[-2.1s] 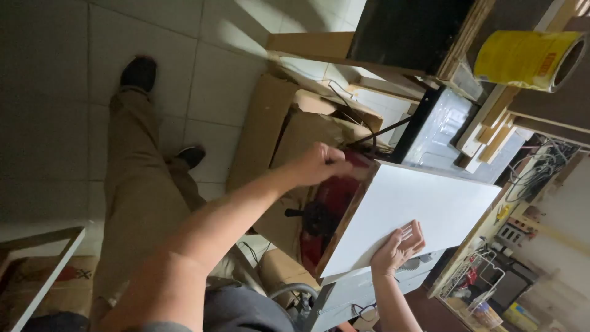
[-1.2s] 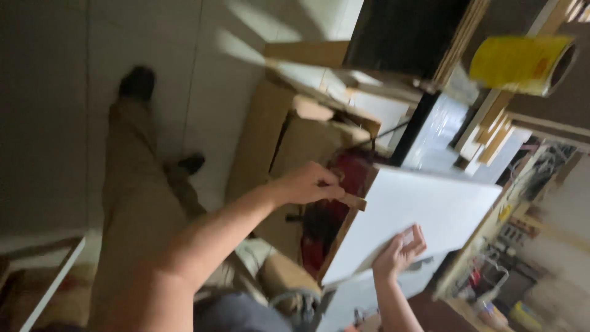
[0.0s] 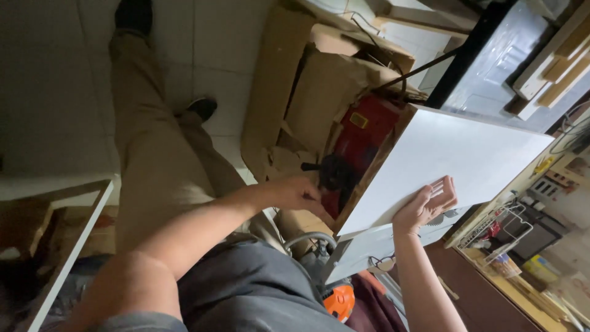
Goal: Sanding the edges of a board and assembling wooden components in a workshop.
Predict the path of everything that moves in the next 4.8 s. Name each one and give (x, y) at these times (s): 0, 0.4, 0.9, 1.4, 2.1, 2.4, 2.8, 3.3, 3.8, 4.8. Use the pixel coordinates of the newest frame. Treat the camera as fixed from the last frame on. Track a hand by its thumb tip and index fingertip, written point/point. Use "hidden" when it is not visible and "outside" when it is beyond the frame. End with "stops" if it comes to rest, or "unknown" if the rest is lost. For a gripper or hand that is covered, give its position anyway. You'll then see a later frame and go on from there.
flat glue spreader stick: (324, 215) (321, 202) (333, 203) (348, 171) (365, 134) (384, 105) (378, 96) (355, 144) (340, 200) (352, 170)
left hand: (321, 208)/(316, 211) (312, 195)/(313, 197) (329, 195)/(330, 191) (348, 160)/(344, 161) (364, 130)/(362, 131) (379, 94)/(373, 96) (371, 87)/(372, 88) (352, 132)/(350, 136) (342, 187)/(340, 189) (351, 157)/(349, 158)

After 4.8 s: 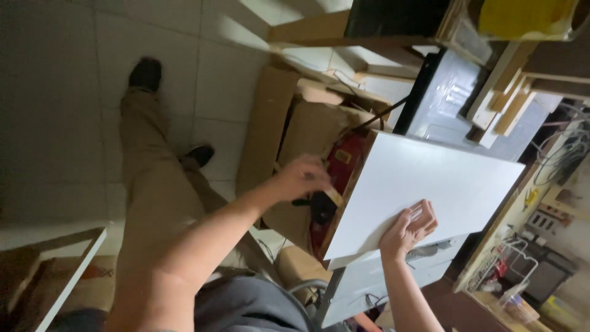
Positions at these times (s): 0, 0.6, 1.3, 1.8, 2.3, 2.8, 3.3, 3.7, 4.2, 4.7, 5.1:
flat glue spreader stick: (333, 195) (357, 137) (342, 177) (319, 221) (293, 270) (298, 260) (316, 215) (323, 188) (279, 202) (302, 175) (345, 130)
white laminated board: (424, 191) (424, 191) (424, 191) (424, 191) (424, 191) (424, 191) (424, 191) (424, 191) (424, 191) (425, 197) (436, 187)
left hand: (331, 182)/(329, 184) (353, 126)/(351, 131) (343, 163)/(335, 166) (318, 210)/(316, 211) (296, 265)/(319, 243) (305, 260)/(324, 231) (324, 213)/(340, 170) (346, 149)/(368, 124) (352, 142)/(352, 126) (395, 100)/(368, 111) (455, 46)/(405, 78)
right hand: (409, 212)/(422, 204) (409, 210)/(420, 201) (408, 211)/(420, 202) (408, 214)/(420, 206) (405, 212)/(418, 204) (405, 211)/(418, 204) (404, 213)/(418, 205) (405, 215)/(417, 205) (397, 225)/(410, 214) (343, 251)/(370, 238) (358, 227)/(385, 217)

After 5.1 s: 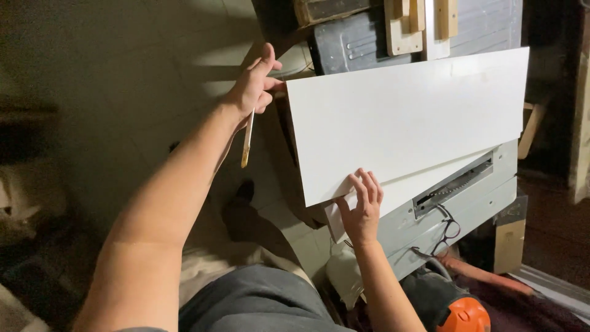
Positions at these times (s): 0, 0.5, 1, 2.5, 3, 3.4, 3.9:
flat glue spreader stick: (248, 139) (250, 212) (267, 232) (282, 129) (253, 135) (246, 219) (300, 249)
white laminated board: (409, 122) (411, 121) (419, 122) (432, 134) stops
white laminated board: (401, 191) (390, 197) (392, 199) (372, 225) stops
left hand: (267, 44)/(282, 71) (293, 149)/(278, 145) (303, 173)/(285, 153) (332, 115)/(327, 90) (276, 73)/(263, 96) (255, 168)/(252, 191) (287, 202)/(293, 225)
right hand: (341, 195)/(351, 177) (341, 241)/(339, 246) (340, 228)/(338, 233) (327, 234)/(322, 226) (321, 246)/(320, 244) (331, 239)/(329, 251) (284, 259)/(279, 245)

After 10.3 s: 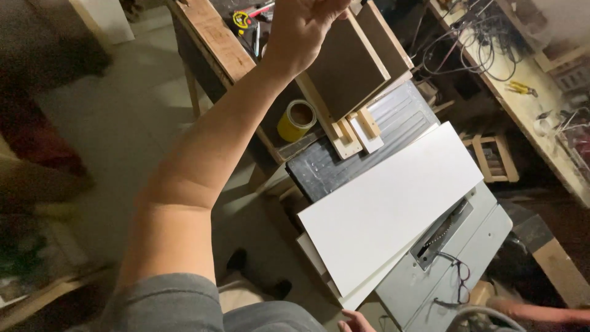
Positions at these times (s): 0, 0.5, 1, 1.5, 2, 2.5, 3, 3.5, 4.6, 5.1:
flat glue spreader stick: hidden (273, 245) (293, 259) (297, 248) (303, 250) (304, 242) (306, 241) (309, 246) (317, 263) (324, 273)
left hand: (349, 2)/(346, 16) (267, 251)/(272, 246) (289, 266)/(289, 257) (295, 253)/(293, 249) (299, 253)/(296, 247) (301, 247)/(297, 242) (304, 246)/(300, 243) (306, 249)/(303, 247) (314, 261)/(310, 258) (319, 269)/(316, 270)
right hand: (342, 318)/(343, 313) (381, 273)/(389, 259) (375, 275)/(371, 271) (370, 272)/(377, 258) (376, 268)/(385, 251) stops

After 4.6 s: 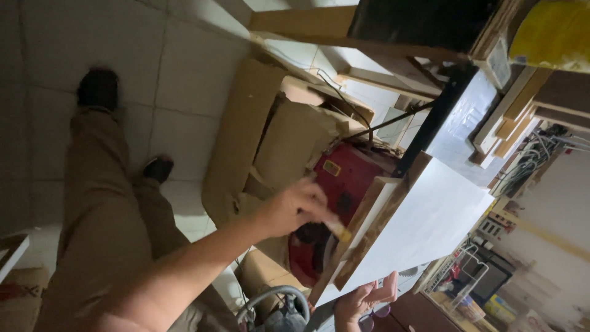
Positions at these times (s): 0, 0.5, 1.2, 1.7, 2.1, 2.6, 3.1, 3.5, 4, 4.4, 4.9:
flat glue spreader stick: (336, 228) (327, 245) (316, 274) (311, 278) (304, 289) (310, 284) (326, 249) (333, 233) (323, 259) (317, 258) (336, 236)
left hand: (327, 217)/(336, 215) (317, 229)/(325, 233) (308, 265)/(313, 262) (304, 273)/(307, 270) (299, 284)/(302, 284) (306, 275)/(312, 275) (316, 247)/(321, 241) (324, 235)/(329, 229) (315, 249)/(319, 244) (309, 247)/(314, 244) (326, 233)/(330, 225)

